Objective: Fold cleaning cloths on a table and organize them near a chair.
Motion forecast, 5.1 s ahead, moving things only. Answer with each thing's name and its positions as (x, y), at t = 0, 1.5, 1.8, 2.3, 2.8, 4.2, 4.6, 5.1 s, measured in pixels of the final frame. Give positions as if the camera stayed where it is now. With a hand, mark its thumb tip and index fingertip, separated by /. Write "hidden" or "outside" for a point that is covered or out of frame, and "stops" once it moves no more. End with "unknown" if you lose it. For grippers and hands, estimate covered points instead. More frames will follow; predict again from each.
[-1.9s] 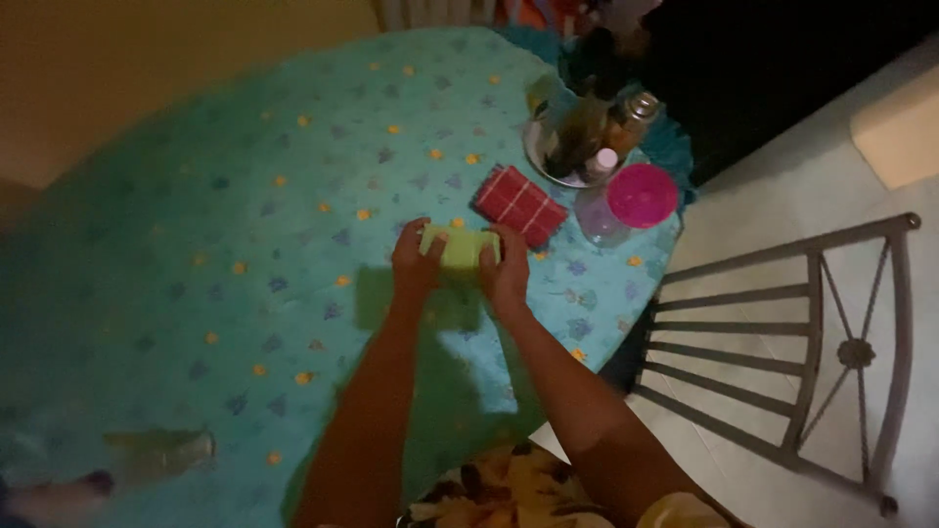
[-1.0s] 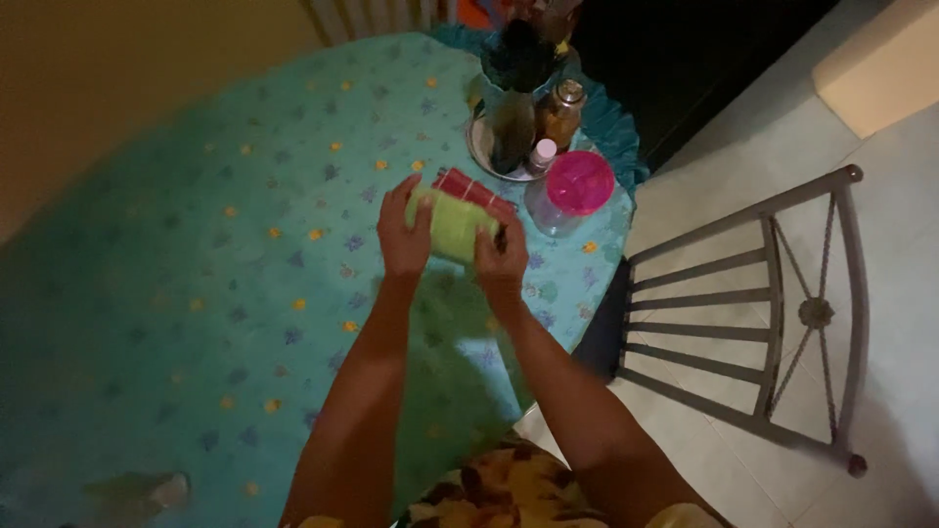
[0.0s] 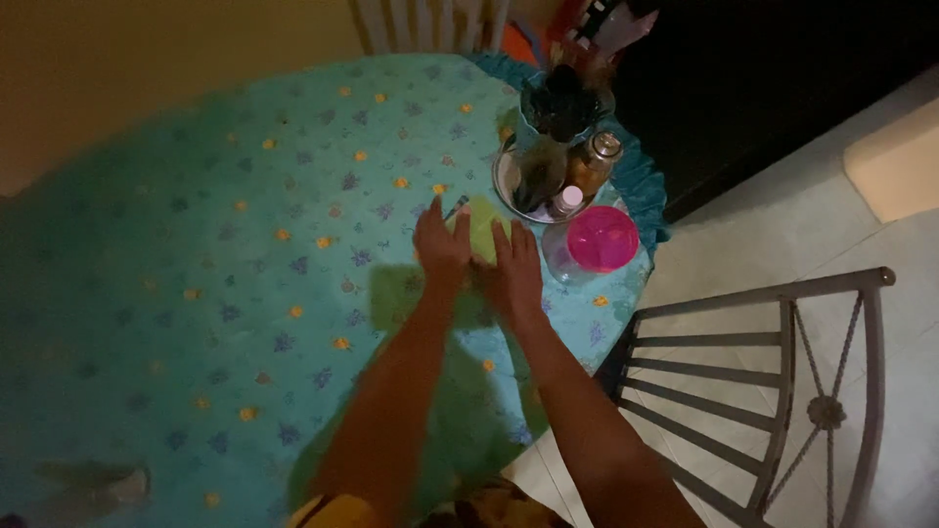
folded green cloth: (486, 229) (414, 253) stops
clear spray bottle with pink top: (95, 491) (95, 491) (95, 491) (68, 437) (263, 345) (497, 257) (494, 234) (494, 234)
left hand: (466, 211)/(436, 195) (249, 397)/(237, 383) (97, 523)/(105, 517) (81, 491)/(3, 490) (270, 408)/(212, 378) (484, 304)/(475, 277) (440, 359)/(393, 320) outside
right hand: (474, 259)/(496, 221) (273, 384)/(270, 343) (110, 491)/(85, 464) (11, 514)/(12, 483) (224, 414)/(252, 361) (488, 290)/(496, 286) (488, 308)/(506, 297) outside/(226, 527)

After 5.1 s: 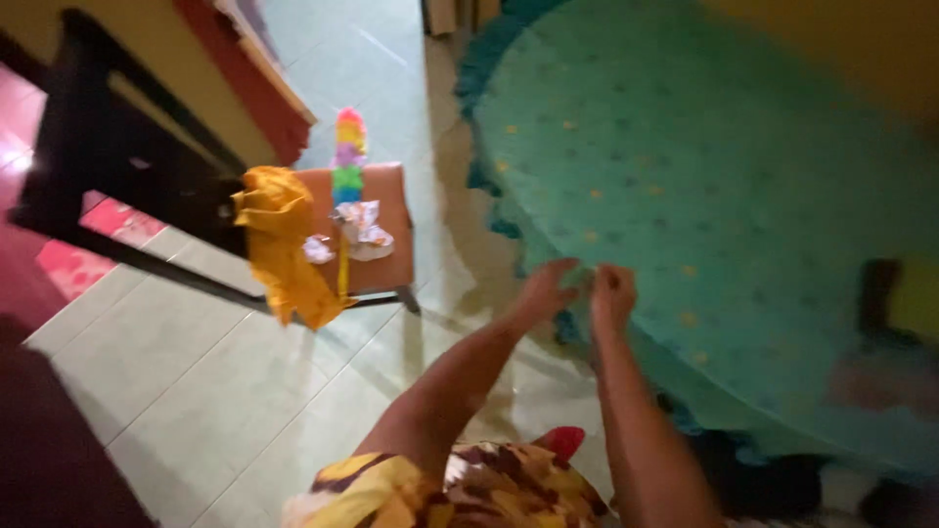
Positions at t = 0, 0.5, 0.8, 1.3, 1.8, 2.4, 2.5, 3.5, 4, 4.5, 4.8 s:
rainbow duster with yellow handle: (348, 175) (348, 175) (348, 175) (348, 175) (348, 175) (367, 201) (387, 205) (542, 230) (546, 243) (543, 247) (546, 253)
white cloth with orange pattern: (364, 232) (364, 232) (364, 232) (364, 232) (371, 246) (384, 265) (390, 272) (526, 272) (540, 272) (532, 284) (537, 286)
left hand: (581, 287)/(576, 258) (381, 269)/(378, 260) (350, 286)/(343, 279) (361, 289)/(357, 282) (356, 290)/(349, 275) (378, 272)/(374, 265) (384, 273)/(381, 266) (508, 277)/(512, 267) (526, 267)/(534, 267) (529, 286)/(527, 291) (537, 257)/(540, 261)
right hand: (603, 266)/(604, 265) (392, 248)/(390, 249) (375, 267)/(375, 266) (369, 273)/(369, 267) (367, 285)/(365, 251) (385, 274)/(389, 265) (390, 266)/(392, 278) (515, 272)/(523, 279) (520, 275)/(538, 283) (520, 290)/(533, 287) (523, 297)/(535, 298)

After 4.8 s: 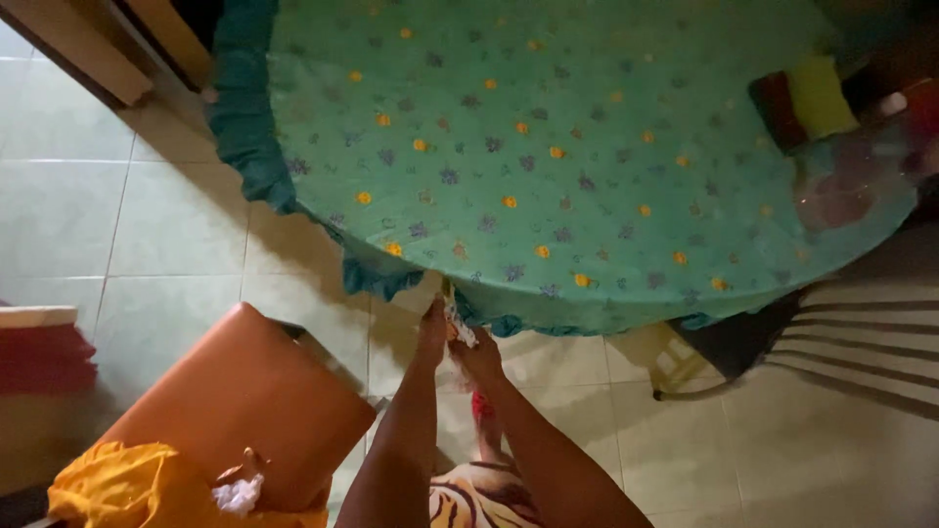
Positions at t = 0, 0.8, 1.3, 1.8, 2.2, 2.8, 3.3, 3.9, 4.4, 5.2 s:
rainbow duster with yellow handle: (448, 290) (439, 309) stops
white cloth with orange pattern: (461, 327) (464, 327) (405, 366) (242, 470) (251, 472) (231, 485) (228, 474) (221, 489) (147, 497) outside
yellow-orange cloth: (132, 491) (132, 491) (132, 491) (132, 491) (132, 491) (132, 491) (194, 483) (194, 476) (138, 483) outside
small crumpled white tissue: (238, 494) (238, 494) (238, 494) (238, 494) (238, 494) (238, 494) (264, 489) (247, 441) hidden hidden
left hand: (439, 289)/(444, 284) (443, 299)/(458, 306) (422, 344)/(419, 335) (245, 413)/(261, 409) (256, 431)/(265, 422) (223, 472)/(194, 496) (228, 463)/(251, 488) (236, 472)/(242, 484) (206, 451)/(205, 442) outside
right hand: (452, 339)/(465, 328) (456, 332)/(459, 320) (419, 346)/(417, 346) (245, 431)/(255, 423) (248, 442)/(268, 428) (263, 467)/(259, 440) (276, 484)/(248, 460) (237, 451)/(240, 431) (164, 468)/(180, 435) outside/(81, 522)

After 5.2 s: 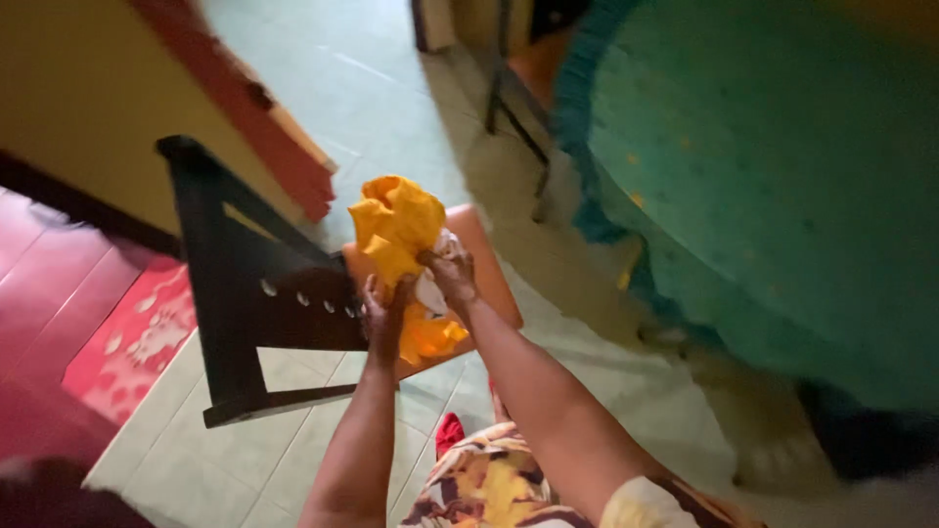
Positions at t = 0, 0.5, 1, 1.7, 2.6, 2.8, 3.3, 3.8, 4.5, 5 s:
white cloth with orange pattern: (437, 276) (496, 349) (716, 492) outside outside outside hidden hidden outside outside
yellow-orange cloth: (401, 246) (472, 294) (679, 408) outside outside outside outside outside outside outside
left hand: (406, 282)/(371, 275) (458, 310)/(457, 291) (638, 402)/(636, 386) outside outside (901, 515)/(885, 483) (892, 527)/(917, 496) outside/(900, 479) outside (791, 422)/(803, 410)
right hand: (419, 253)/(430, 248) (477, 294)/(476, 306) (655, 399)/(649, 401) outside outside (924, 514)/outside (894, 516)/outside outside (934, 484)/(924, 476) (784, 401)/(774, 385)

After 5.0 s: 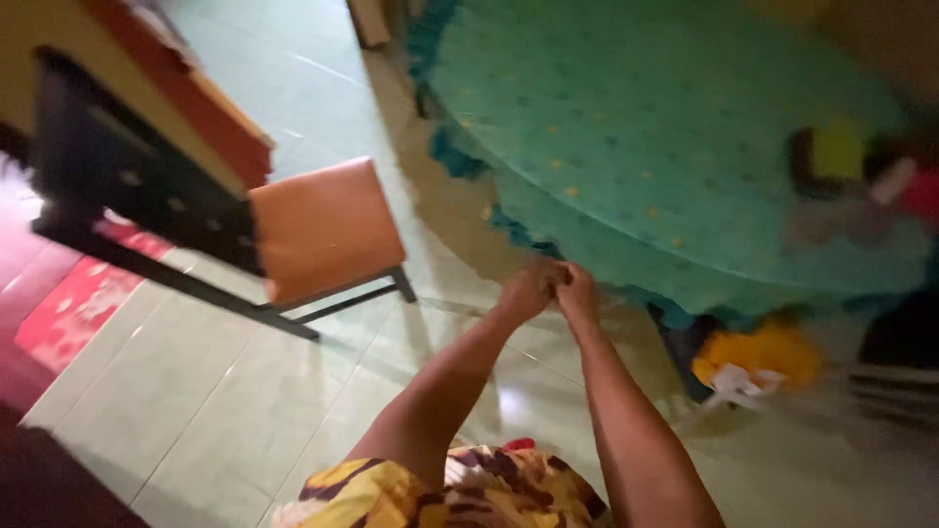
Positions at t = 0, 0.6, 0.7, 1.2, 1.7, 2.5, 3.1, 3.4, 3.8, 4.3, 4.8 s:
black chair with orange seat: (311, 235) (311, 235) (311, 235) (323, 222) (354, 226) (382, 237) (408, 243) (424, 232) (452, 235) (479, 230) (474, 214)
left hand: (557, 286)/(565, 275) (287, 199)/(267, 165) (245, 195)/(222, 158) (159, 174)/(151, 164) (240, 163)/(255, 173) (311, 196)/(301, 187) (367, 204)/(365, 202) (389, 194)/(378, 183) (443, 194)/(424, 180) (495, 192)/(461, 182) (494, 169)/(483, 161)
right hand: (556, 272)/(552, 263) (287, 190)/(285, 174) (244, 185)/(242, 171) (168, 181)/(170, 166) (223, 211)/(242, 186) (303, 237)/(306, 216) (350, 246)/(350, 219) (376, 238)/(376, 210) (440, 236)/(441, 214) (505, 229)/(506, 216) (516, 215)/(522, 202)

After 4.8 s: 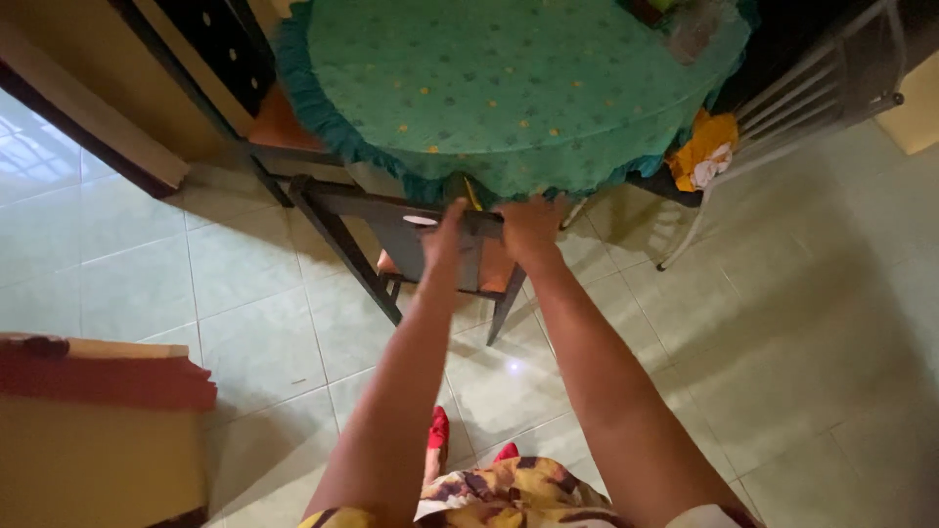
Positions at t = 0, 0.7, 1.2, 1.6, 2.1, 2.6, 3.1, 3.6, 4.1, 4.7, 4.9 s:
black chair with orange seat: (448, 252) (420, 215) (411, 199) (412, 198) (405, 188) (404, 185) (409, 188) (353, 168) (353, 168) (353, 168) hidden
left hand: (457, 200)/(427, 203) (432, 173)/(429, 183) (434, 160)/(423, 175) (434, 159)/(422, 170) (445, 151)/(414, 174) (442, 147)/(422, 171) (400, 150)/(400, 182) (343, 136)/(348, 156) (190, 119)/(191, 113) (117, 79)/(104, 71) (83, 45)/(51, 37)
right hand: (502, 223)/(499, 209) (494, 216)/(495, 186) (489, 192)/(488, 174) (503, 194)/(498, 171) (464, 179)/(463, 147) (467, 173)/(459, 143) (421, 165)/(426, 145) (347, 127)/(342, 104) (170, 106)/(169, 86) (43, 79)/(44, 51) (34, 72)/(37, 42)

